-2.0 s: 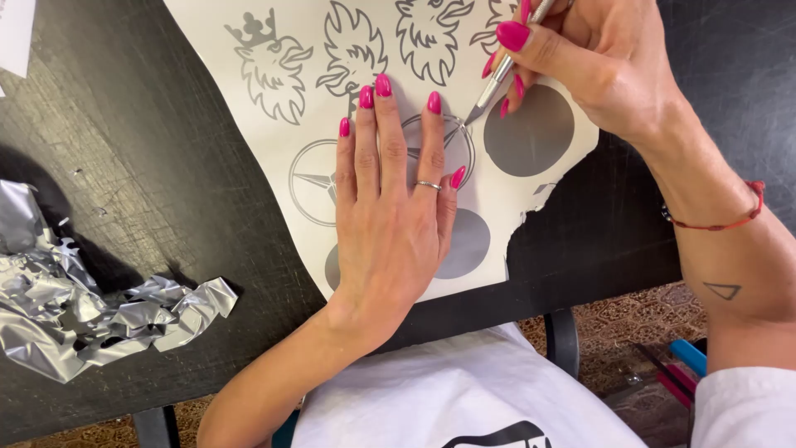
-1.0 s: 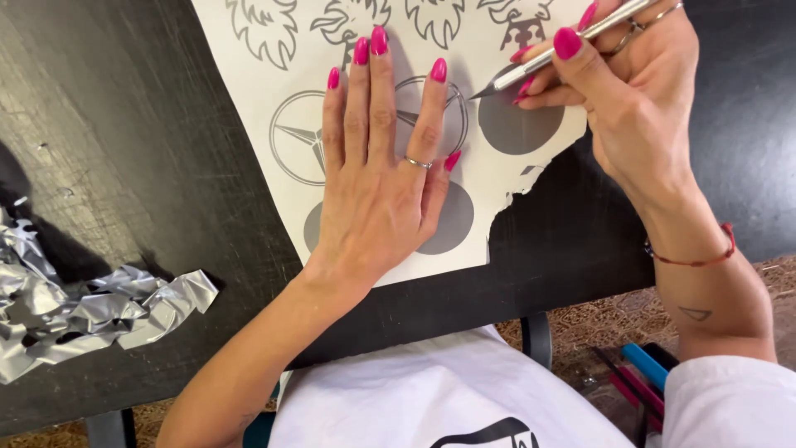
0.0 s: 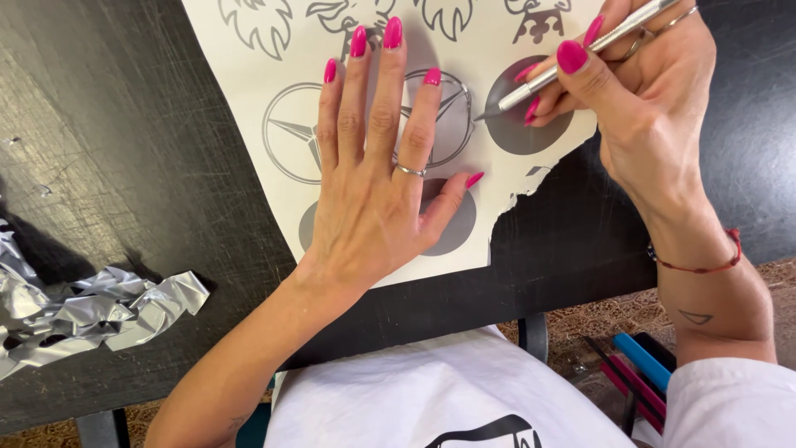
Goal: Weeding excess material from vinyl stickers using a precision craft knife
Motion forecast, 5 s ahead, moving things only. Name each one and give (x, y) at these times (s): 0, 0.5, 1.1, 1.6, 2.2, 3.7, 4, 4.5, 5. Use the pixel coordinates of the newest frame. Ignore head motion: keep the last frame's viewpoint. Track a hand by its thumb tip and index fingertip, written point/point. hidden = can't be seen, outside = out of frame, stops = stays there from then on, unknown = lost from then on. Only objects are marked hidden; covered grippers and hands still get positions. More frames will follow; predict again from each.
silver craft knife: (580, 60) (585, 60) (577, 61) (617, 57) (647, 21) (588, 53) (582, 65) (594, 45) (597, 45)
white sheet of silver vinyl stickers: (367, 73) (366, 77) (366, 75) (368, 72) (367, 77) (402, 43) (411, 38) (408, 31) (413, 29)
left hand: (475, 159)/(436, 77) (465, 174)/(435, 138) (448, 185)/(452, 147) (429, 213)/(420, 188) (469, 285)/(471, 285) (419, 223)/(425, 171) (462, 214)/(464, 133) (481, 213)/(480, 118) (473, 244)/(442, 173)
right hand: (553, 40)/(577, 57) (564, 39)/(584, 56) (555, 37)/(553, 101) (612, 39)/outside (627, 14)/(647, 8) (574, 31)/(582, 30) (566, 44)/(589, 48) (587, 14)/(589, 43) (589, 12)/(602, 20)

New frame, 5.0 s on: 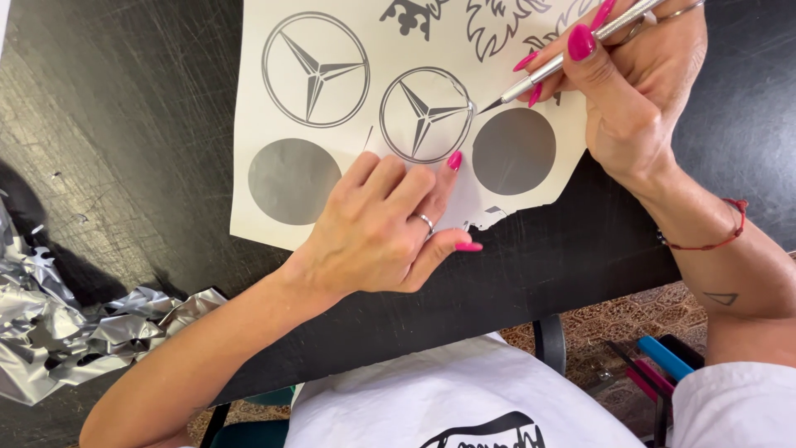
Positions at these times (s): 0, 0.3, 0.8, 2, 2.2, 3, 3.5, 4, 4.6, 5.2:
silver craft knife: (577, 52) (580, 52) (579, 54) (581, 54) (567, 73) (579, 41) (580, 41) (594, 37) (583, 37) (570, 46)
left hand: (473, 245)/(440, 181) (480, 283)/(426, 207) (466, 263)/(432, 159) (442, 247)/(413, 163) (450, 258)/(415, 182) (458, 271)/(426, 188) (457, 272)/(422, 198) (464, 274)/(403, 226) (471, 359)/(407, 310) (472, 401)/(423, 326)
right hand: (565, 24)/(580, 30) (569, 26)/(599, 23) (564, 30)/(585, 29) (562, 32)/(571, 51) (535, 74)/(530, 98) (594, 18)/(574, 33) (579, 23)/(574, 36) (570, 24)/(618, 6) (568, 20)/(603, 21) (560, 24)/(555, 73)

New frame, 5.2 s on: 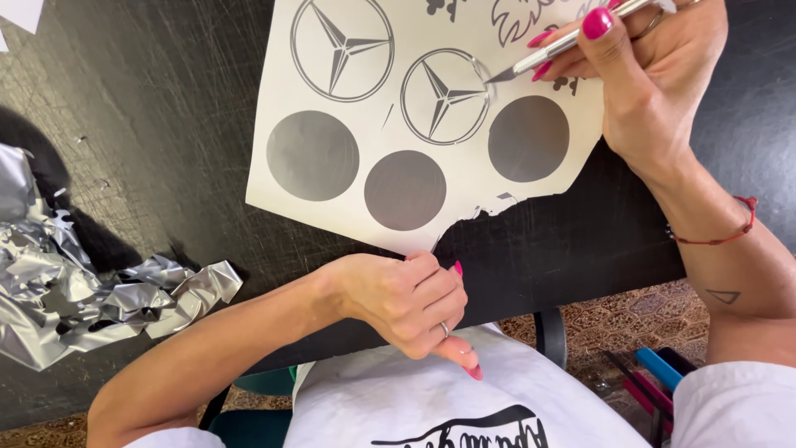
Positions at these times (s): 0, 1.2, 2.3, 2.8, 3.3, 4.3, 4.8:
silver craft knife: (590, 30) (577, 46) (594, 28) (613, 21) outside outside outside
left hand: (478, 378)/(432, 304) (484, 378)/(469, 276) (496, 254)/(461, 161) (499, 256)/(479, 162) (489, 226)/(472, 161) (487, 233)/(465, 157) (482, 238)/(459, 159)
right hand: (582, 5)/(573, 58) (602, 21)/(585, 55) (584, 13)/outside (586, 10)/(609, 18) outside outside outside

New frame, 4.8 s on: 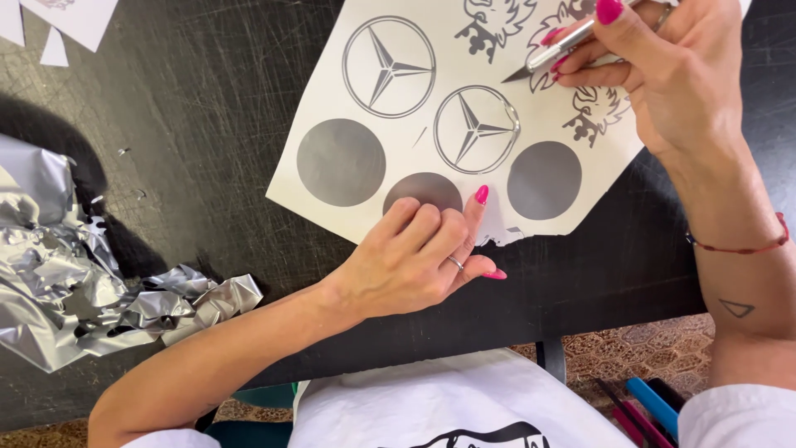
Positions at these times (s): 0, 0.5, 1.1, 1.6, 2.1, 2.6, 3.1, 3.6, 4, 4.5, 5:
silver craft knife: (595, 25) (600, 27) (595, 39) (592, 128) (589, 214) (559, 219) (566, 208) (566, 208) (570, 209) stops
white sheet of silver vinyl stickers: (468, 70) (467, 69) (465, 72) (477, 151) (477, 138) (470, 122) stops
left hand: (503, 270)/(487, 195) (463, 218)/(426, 153) (470, 234)/(427, 154) (503, 294)/(520, 235) (454, 262)/(513, 203) (457, 169)/(493, 109) (471, 159)/(499, 102) (464, 156)/(507, 104) (466, 162)/(516, 106) (466, 165)/(517, 106) (465, 165)/(517, 117)
right hand: (591, 10)/outside (601, 5)/(592, 15) (610, 16)/(616, 40) unknown

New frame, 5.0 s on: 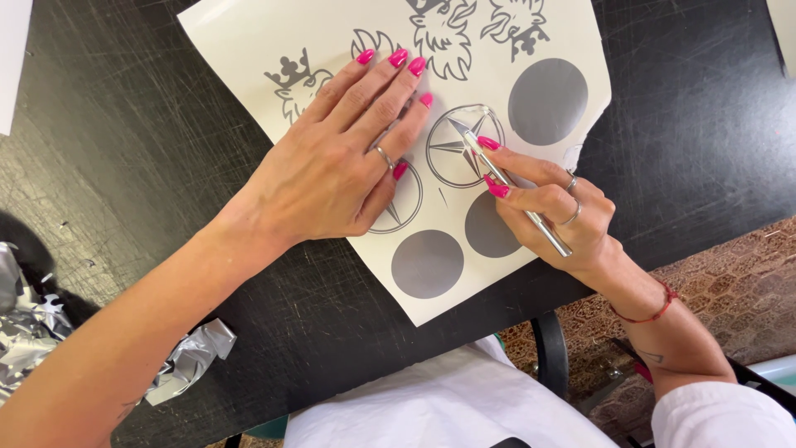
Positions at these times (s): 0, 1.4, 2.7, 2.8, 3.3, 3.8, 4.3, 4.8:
silver craft knife: (510, 188) (516, 188) (528, 185) (528, 187) (531, 187) (530, 187) (533, 188) (543, 192)
white sheet of silver vinyl stickers: (403, 123) (406, 124) (417, 122) stops
left hand: (396, 165)/(431, 108) (393, 168)/(440, 131) (418, 165)/(471, 113) (416, 164)/(469, 114) (415, 165)/(460, 121) stops
right hand: (502, 183)/(512, 198) (504, 182)/(518, 199) (527, 179)/(531, 198) (530, 179)/(532, 198) (529, 177)/(534, 195) (528, 178)/(535, 197) (533, 179)/(538, 199) (543, 186)/(550, 206)

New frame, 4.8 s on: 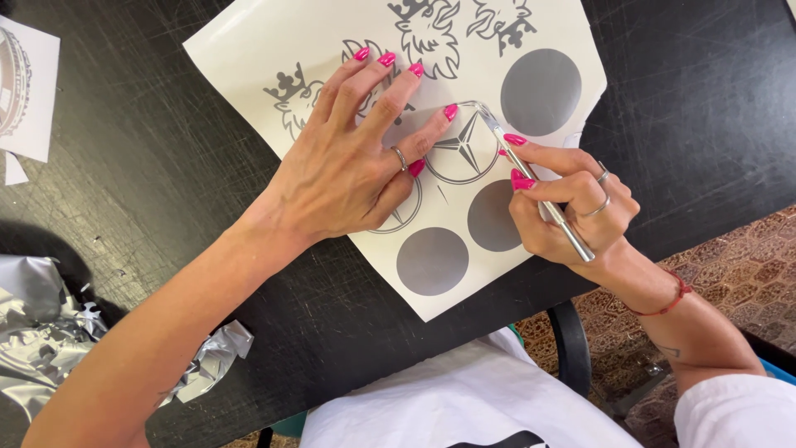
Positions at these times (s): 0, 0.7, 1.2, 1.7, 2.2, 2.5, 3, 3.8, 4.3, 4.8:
silver craft knife: (535, 182) (538, 181) (539, 182) (545, 183) (553, 179) (561, 170) (540, 37) (531, 48) (533, 52) (535, 57)
left hand: (406, 159)/(448, 116) (426, 159)/(458, 113) (434, 158)/(464, 110) (439, 160)/(466, 115) (436, 160)/(468, 119) (429, 154)/(458, 96) (405, 147)/(453, 88) (446, 166)/(455, 100) (454, 162)/(464, 99) (453, 165)/(458, 103)
right hand: (535, 176)/(542, 196) (537, 175)/(545, 194) (539, 176)/(546, 192) (543, 173)/(550, 193) (540, 168)/(558, 185) (546, 157)/(559, 171) (527, 20)/(523, 42) (524, 21)/(529, 42) (521, 23)/(527, 55) (523, 30)/(536, 65)

